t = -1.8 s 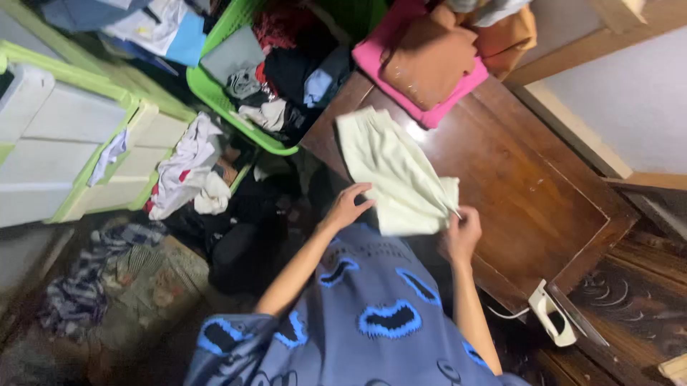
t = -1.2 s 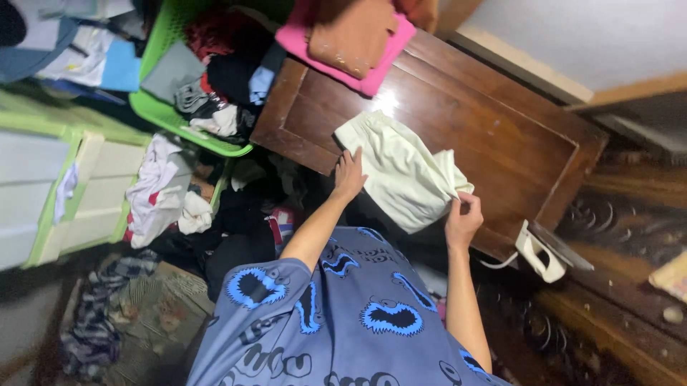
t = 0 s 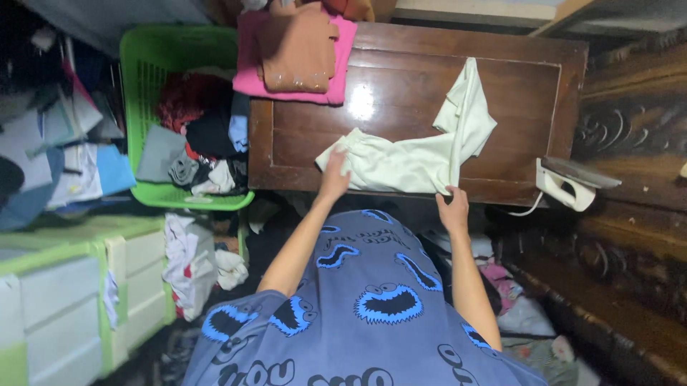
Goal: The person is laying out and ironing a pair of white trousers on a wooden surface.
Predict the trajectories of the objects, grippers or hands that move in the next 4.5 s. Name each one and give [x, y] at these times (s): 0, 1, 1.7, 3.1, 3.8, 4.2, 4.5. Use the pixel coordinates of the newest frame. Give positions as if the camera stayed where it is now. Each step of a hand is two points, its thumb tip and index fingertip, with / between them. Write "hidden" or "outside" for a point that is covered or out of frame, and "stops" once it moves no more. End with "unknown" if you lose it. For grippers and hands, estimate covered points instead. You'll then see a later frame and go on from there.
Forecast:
cream-white trousers: [413, 159] [428, 147] [434, 139] [427, 138] [420, 140] [428, 147] [435, 154]
left hand: [347, 169]/[342, 150] [379, 172]/[373, 163] [362, 177]/[359, 156] [328, 180]/[318, 171] [369, 156]/[371, 130] [363, 145]/[362, 129] [364, 153]/[358, 152]
right hand: [438, 194]/[447, 186] [488, 140]/[488, 139] [511, 115]/[487, 111] [535, 101]/[527, 100] [444, 194]/[457, 181] [479, 186]/[491, 175] [493, 155]/[501, 151]

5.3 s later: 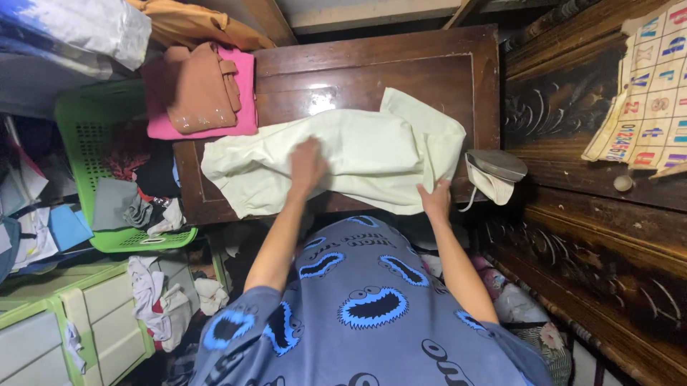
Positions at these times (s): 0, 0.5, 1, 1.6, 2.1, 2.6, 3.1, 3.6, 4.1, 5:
cream-white trousers: [341, 159] [341, 163] [335, 160] [338, 169] [355, 141] [355, 111] [339, 118] [326, 145] [309, 160] [289, 161]
left hand: [321, 162]/[317, 140] [330, 160]/[326, 156] [291, 156]/[281, 147] [359, 154]/[351, 124] [364, 97]/[360, 76] [323, 147]/[309, 132] [262, 202]/[271, 210] [215, 238]/[220, 238] [215, 251]/[206, 257] [229, 257]/[220, 260]
right hand: [420, 183]/[437, 179] [460, 208]/[464, 196] [455, 199]/[447, 197] [466, 212]/[460, 205] [495, 149]/[488, 136] [471, 155]/[463, 148] [468, 122]/[464, 123] [475, 135]/[470, 131] [389, 134]/[407, 118] [236, 175]/[236, 174]

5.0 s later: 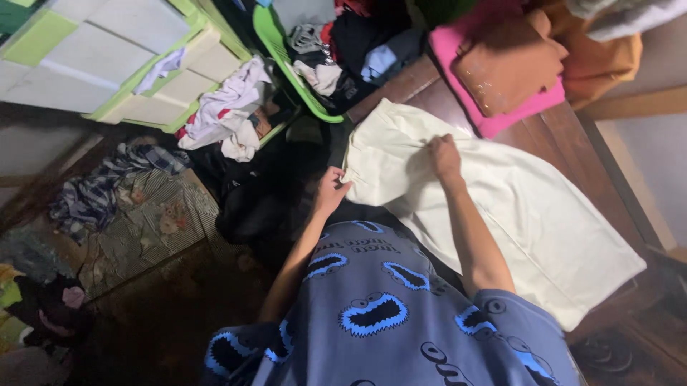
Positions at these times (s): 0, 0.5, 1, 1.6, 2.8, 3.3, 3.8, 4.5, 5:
cream-white trousers: [488, 209] [496, 215] [495, 210] [515, 215] [566, 273] [578, 281] [574, 280] [569, 280] [566, 280]
left hand: [351, 181]/[343, 172] [364, 173]/[356, 174] [356, 168]/[369, 150] [409, 168]/[411, 162] [502, 250]/[505, 246] [516, 281]/[521, 257] [522, 271]/[521, 267] [522, 271]/[516, 268] [505, 243]/[500, 240]
right hand: [430, 147]/[430, 145] [430, 163]/[436, 142] [406, 170]/[409, 158] [452, 178]/[453, 170] [536, 275]/[546, 272] [528, 280]/[533, 274] [529, 279]/[530, 270] [523, 281]/[520, 279] [536, 289]/[535, 285]

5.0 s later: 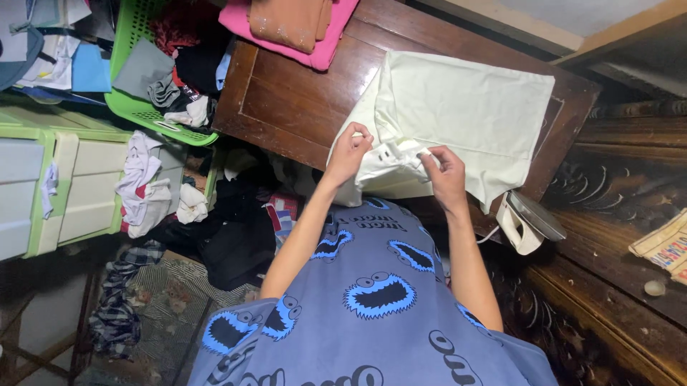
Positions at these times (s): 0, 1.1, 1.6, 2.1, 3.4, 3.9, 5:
cream-white trousers: [440, 129] [434, 125] [434, 126] [437, 125] [418, 126] [432, 135] [429, 124]
left hand: [371, 138]/[368, 138] [390, 144]/[384, 137] [383, 140]/[376, 140] [365, 123]/[360, 126] [317, 150]/[312, 117] [329, 153]/[331, 150] [294, 100]/[290, 97]
right hand: [423, 156]/[422, 152] [392, 154]/[396, 150] [390, 158]/[392, 156] [409, 157]/[412, 157] [474, 150]/[466, 145] [383, 151]/[387, 140] [403, 165]/[418, 165]

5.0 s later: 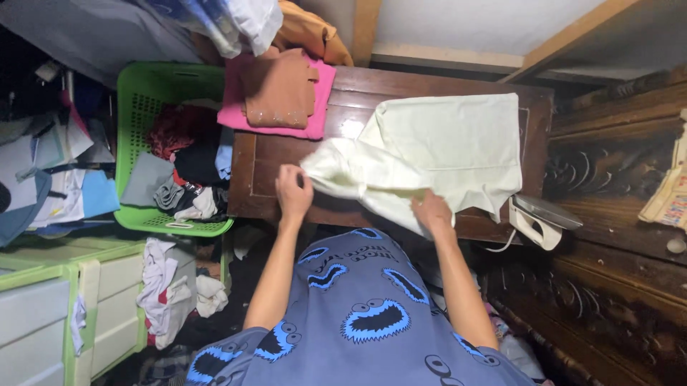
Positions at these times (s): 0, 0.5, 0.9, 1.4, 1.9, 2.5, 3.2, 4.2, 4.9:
cream-white trousers: [424, 159] [426, 159] [430, 157] [450, 158] [466, 166] [456, 164] [467, 170] [450, 172] [451, 173]
left hand: [304, 174]/[301, 173] [367, 200]/[369, 179] [358, 193]/[357, 182] [378, 147]/[376, 142] [399, 189]/[397, 183] [386, 208]/[383, 199] [407, 206]/[410, 192] [395, 209]/[401, 205] [397, 205]/[395, 187]
right hand: [412, 198]/[425, 194] [410, 179]/[433, 161] [406, 194]/[416, 177] [425, 215]/[424, 212] [477, 199]/[478, 199] [445, 198]/[444, 197] [464, 199]/[460, 205] [424, 210]/[424, 195] [422, 210]/[423, 206]

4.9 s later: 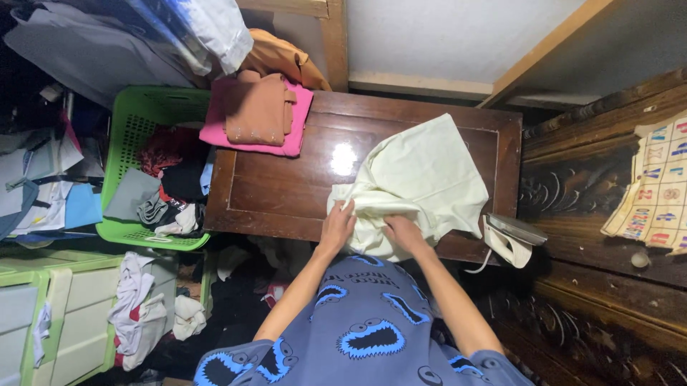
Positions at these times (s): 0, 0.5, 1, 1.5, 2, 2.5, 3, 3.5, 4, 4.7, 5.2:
left hand: [355, 218]/[354, 200] [342, 186]/[342, 181] [377, 200]/[372, 194] [387, 213]/[385, 208] [354, 176]/[353, 185] [380, 209]/[372, 189] [381, 183]/[379, 177] [372, 177]/[364, 173] [370, 225]/[371, 216] [355, 211]/[350, 204] [367, 205]/[363, 205]
right hand: [384, 226]/[387, 222] [447, 207]/[442, 207] [438, 213]/[435, 214] [443, 219]/[438, 217] [488, 224]/[482, 221] [468, 207]/[473, 197] [415, 214]/[417, 210] [420, 220]/[420, 216] [405, 206]/[406, 205] [404, 212]/[399, 203] [408, 213]/[409, 199]

